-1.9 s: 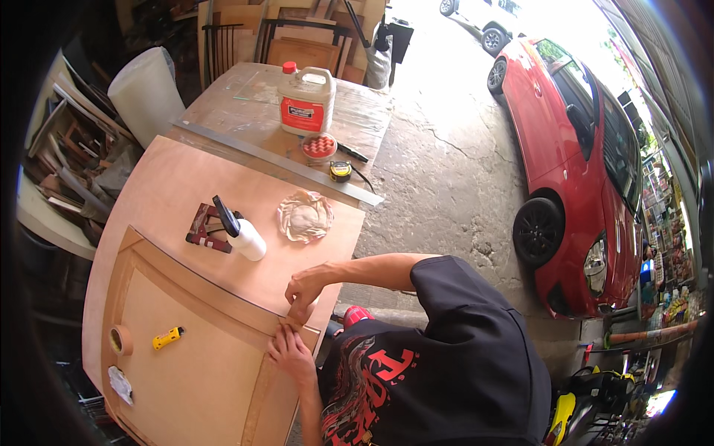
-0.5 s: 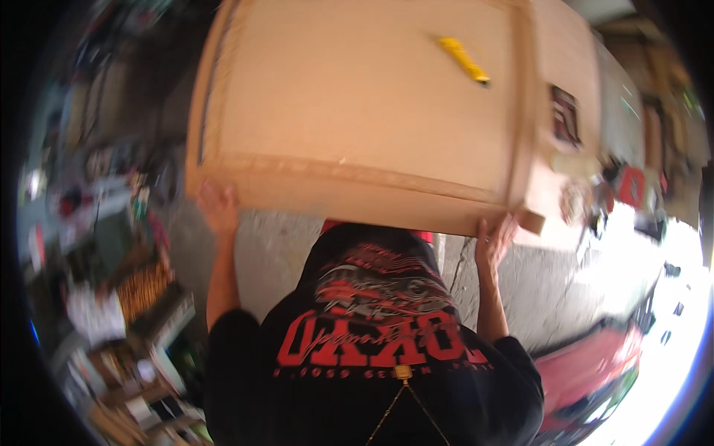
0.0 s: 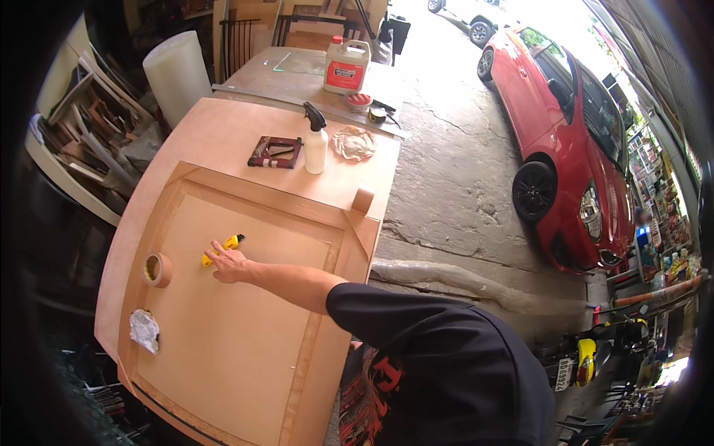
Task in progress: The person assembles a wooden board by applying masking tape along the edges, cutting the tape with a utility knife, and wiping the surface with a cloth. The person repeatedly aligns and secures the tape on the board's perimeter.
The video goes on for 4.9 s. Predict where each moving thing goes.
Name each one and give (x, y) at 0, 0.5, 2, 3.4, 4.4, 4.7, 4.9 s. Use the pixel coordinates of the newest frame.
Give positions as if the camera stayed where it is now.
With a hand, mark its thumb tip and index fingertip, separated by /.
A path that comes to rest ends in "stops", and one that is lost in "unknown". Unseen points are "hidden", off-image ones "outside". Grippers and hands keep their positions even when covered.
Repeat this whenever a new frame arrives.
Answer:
yellow utility knife: (224, 248) (235, 240) (390, 210) (359, 220) (367, 177) (343, 169) (296, 227)
brown tape roll: (363, 202) (363, 202) (363, 202) (363, 202) (353, 187) (335, 162) (290, 212)
left hand: outside outside (288, 445)/outside (351, 234)/(342, 231) (347, 240)/(343, 236) (356, 240)/(345, 229) (373, 250)/(354, 238)
right hand: (214, 276)/(208, 252) (243, 268)/(240, 265) (380, 216)/(381, 212) (362, 231)/(363, 222) (345, 191)/(355, 185) (332, 185)/(327, 177) (307, 227)/(292, 227)

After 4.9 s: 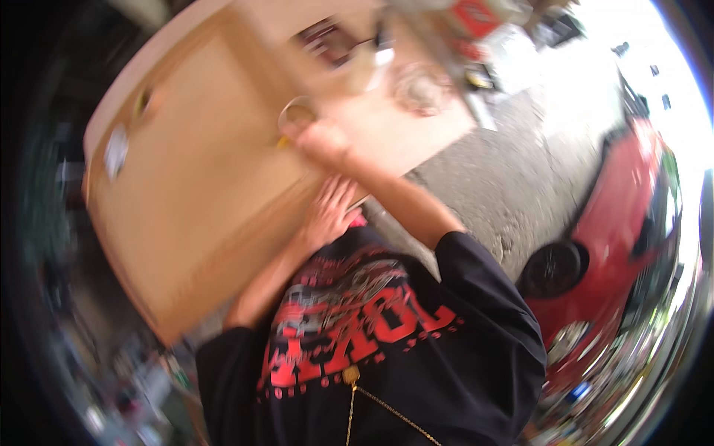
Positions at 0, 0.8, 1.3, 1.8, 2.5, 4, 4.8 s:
yellow utility knife: (286, 142) (366, 178) (350, 159) (330, 163) (327, 156) (320, 183) (314, 196)
left hand: (355, 211)/(348, 185) (338, 183)/(333, 171) (319, 215)/(318, 208) (330, 202)/(329, 187) (326, 196)/(330, 184) (296, 217)/(287, 207) (258, 250)/(250, 240)
right hand: (308, 143)/(295, 133) (358, 181)/(361, 172) (349, 169)/(354, 158) (340, 180)/(342, 168) (332, 168)/(337, 158) (322, 196)/(327, 184) (308, 204)/(318, 191)

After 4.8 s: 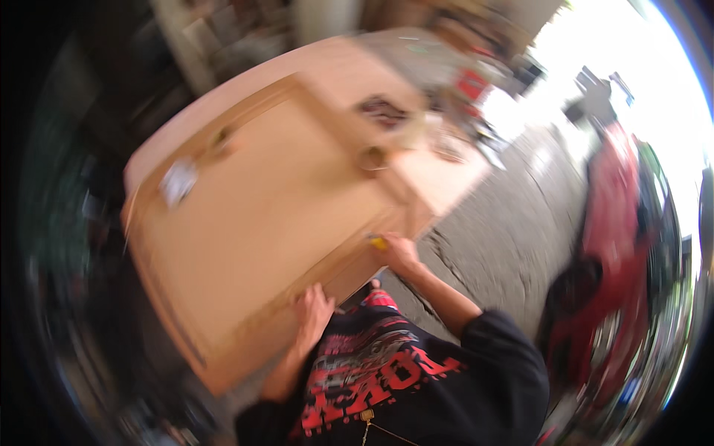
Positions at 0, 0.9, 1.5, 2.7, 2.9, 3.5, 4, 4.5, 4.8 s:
yellow utility knife: (379, 242) (393, 236) (378, 247) (272, 333) (265, 341) (236, 283) (239, 268) (254, 274) (254, 274)
left hand: (329, 297)/(319, 289) (320, 306)/(305, 298) (289, 328)/(280, 324) (252, 351)/(240, 346) (250, 354)/(239, 351) (236, 356)/(228, 354) (234, 363)/(224, 361) (235, 369)/(223, 365) (229, 369)/(220, 368)
right hand: (376, 248)/(381, 238) (386, 237)/(391, 227) (372, 249)/(379, 240) (274, 333)/(282, 319) (267, 342)/(273, 327) (245, 285)/(236, 275) (254, 270)/(243, 254) (321, 285)/(320, 265) (409, 229)/(415, 215)

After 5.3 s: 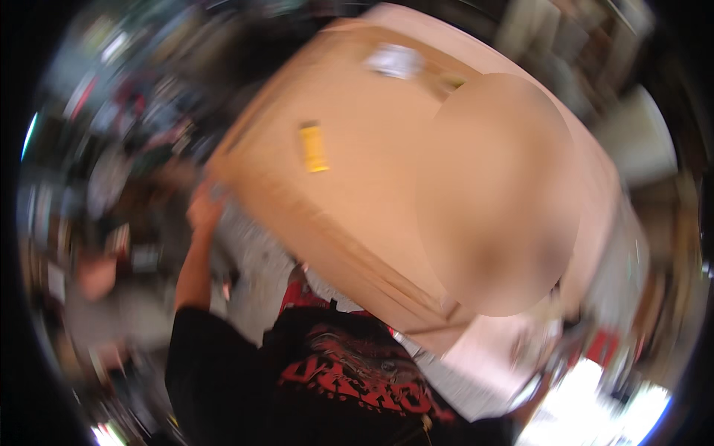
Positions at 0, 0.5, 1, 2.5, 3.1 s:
left hand: (221, 197)/(209, 181) (231, 311)/(221, 308) (229, 324)/(230, 326) (158, 223)/(164, 227) (162, 260)/(165, 255)
right hand: (562, 327)/(572, 325) (433, 256)/(442, 249) (303, 254)/(308, 257) (175, 162)/(185, 161) (175, 177)/(185, 175)

